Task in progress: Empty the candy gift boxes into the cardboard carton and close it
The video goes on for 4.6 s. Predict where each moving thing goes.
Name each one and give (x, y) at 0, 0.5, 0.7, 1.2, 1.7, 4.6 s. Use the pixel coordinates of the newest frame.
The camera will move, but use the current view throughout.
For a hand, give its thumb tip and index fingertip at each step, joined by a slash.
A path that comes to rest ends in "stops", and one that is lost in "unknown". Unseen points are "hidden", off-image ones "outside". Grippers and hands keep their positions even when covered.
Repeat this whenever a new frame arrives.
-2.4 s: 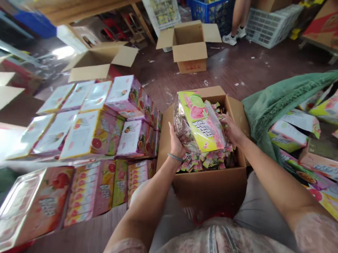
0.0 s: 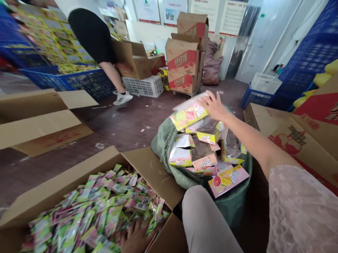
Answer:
green and pink candy gift box: (191, 112) (199, 122) (202, 126) (190, 135) stops
left hand: (153, 228)/(149, 217) (154, 229)/(149, 218) (154, 229)/(150, 218) outside/(107, 245) unknown
right hand: (207, 115)/(195, 99) (191, 125)/(196, 123) (196, 130)/(202, 129) unknown

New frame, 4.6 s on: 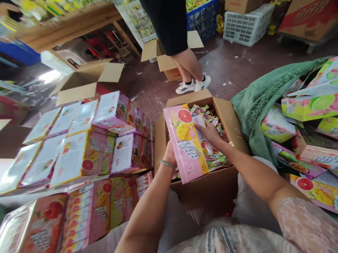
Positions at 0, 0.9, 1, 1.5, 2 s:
pink and yellow grapefruit candy gift box: (186, 143) (191, 127) (192, 132) (186, 127) (180, 124)
left hand: (179, 128)/(188, 127) (155, 130)/(175, 127) (152, 127)/(172, 125) (153, 125)/(167, 121) (155, 125)/(163, 121)
right hand: (193, 124)/(195, 126) (205, 131)/(212, 112) (208, 126)/(212, 108) (206, 122)/(212, 103) (219, 110)/(225, 93)

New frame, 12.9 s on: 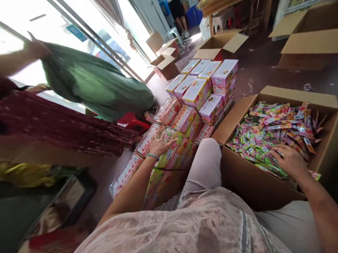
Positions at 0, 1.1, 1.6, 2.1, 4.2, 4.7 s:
green and pink candy gift box: (167, 146) (170, 143) (242, 126) (271, 130) (275, 128) (272, 111)
left hand: (176, 140)/(164, 133) (174, 138)/(170, 134) (233, 121)/(233, 121) unknown
right hand: (271, 151)/(270, 151) (273, 151)/(271, 152) (268, 137)/(263, 132) (290, 131)/(279, 133) (311, 124)/(307, 129) (302, 126)/(294, 119)

